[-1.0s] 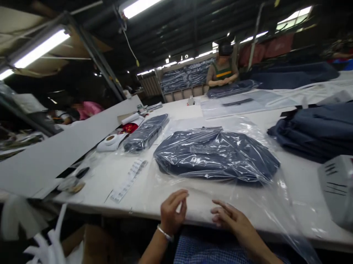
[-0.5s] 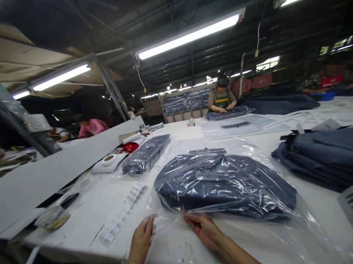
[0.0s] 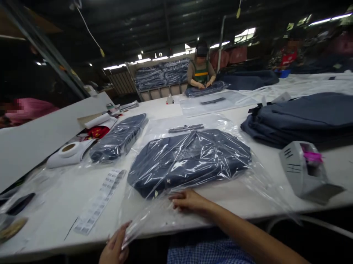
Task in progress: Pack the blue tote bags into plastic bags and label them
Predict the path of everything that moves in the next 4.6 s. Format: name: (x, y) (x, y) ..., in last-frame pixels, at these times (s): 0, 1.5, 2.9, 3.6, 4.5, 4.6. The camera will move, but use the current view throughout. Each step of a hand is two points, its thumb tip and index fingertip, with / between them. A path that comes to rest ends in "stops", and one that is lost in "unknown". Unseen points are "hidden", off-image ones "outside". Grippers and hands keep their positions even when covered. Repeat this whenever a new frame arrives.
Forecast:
blue tote in clear plastic bag: (190, 163) (191, 163) (182, 165) (191, 161) (197, 161) (195, 161)
left hand: (126, 228)/(130, 223) (175, 228)/(177, 232) (195, 172)/(205, 159) (164, 195)/(168, 180) (150, 173)/(152, 166) (152, 176)/(154, 168)
right hand: (172, 204)/(169, 199) (216, 210)/(209, 189) (233, 222)/(226, 224) (251, 174)/(242, 160) (222, 161)/(217, 153) (224, 164)/(218, 156)

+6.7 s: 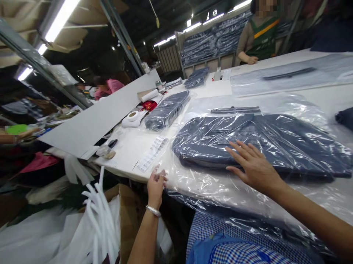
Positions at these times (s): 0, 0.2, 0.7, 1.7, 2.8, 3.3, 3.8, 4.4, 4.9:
blue tote in clear plastic bag: (256, 148) (249, 146) (225, 144) (232, 142) (203, 150) (203, 150) (203, 150) (232, 142) (224, 142)
white foam tube: hidden hidden hidden hidden hidden (95, 251) (64, 186) hidden (312, 164)
left hand: (162, 171)/(158, 166) (156, 175)/(156, 172) (196, 172)/(197, 154) (195, 149)/(197, 137) (141, 194)/(142, 187) (101, 259)/(96, 263) (78, 209)/(73, 204) (258, 185)/(255, 174) (249, 172)/(251, 171)
right hand: (229, 165)/(227, 148) (230, 170)/(227, 154) (309, 192)/(323, 171) (294, 151)/(294, 135) unknown

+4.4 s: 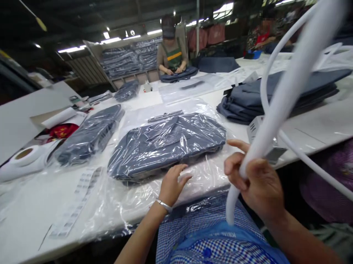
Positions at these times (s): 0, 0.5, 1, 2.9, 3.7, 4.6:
blue tote in clear plastic bag: (168, 147) (164, 149) (170, 145) (160, 149) (172, 145) (167, 149)
white foam tube: (281, 103) (208, 146) (210, 186) hidden hidden hidden
left hand: (190, 176)/(187, 167) (183, 168)/(185, 166) (181, 168)/(187, 141) (168, 160)/(177, 150) (148, 156)/(147, 145) (144, 179)/(133, 165)
right hand: (251, 157)/(230, 143) (262, 186)/(250, 178) (250, 199)/(247, 203) unknown

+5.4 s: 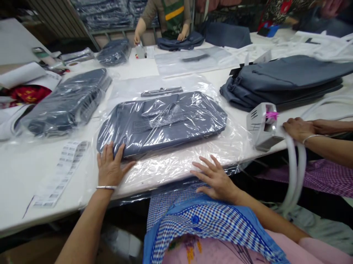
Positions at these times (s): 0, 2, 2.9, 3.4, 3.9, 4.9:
blue tote in clear plastic bag: (163, 126) (147, 126) (181, 119) (180, 120) (176, 122) (154, 127)
left hand: (134, 160)/(123, 145) (131, 162)/(134, 149) (91, 147)/(95, 146) (91, 142)/(89, 148) (96, 140)/(95, 147) (134, 146)/(138, 138)
right hand: (199, 185)/(192, 170) (178, 126)/(180, 126) (178, 125)/(180, 126) (178, 125)/(180, 127) (178, 123)/(180, 126) (184, 118)/(184, 118)

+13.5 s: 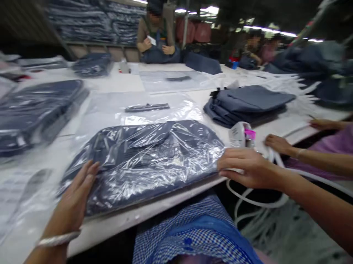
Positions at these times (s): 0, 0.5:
right hand: (226, 175)/(221, 175) (123, 184)/(133, 179)

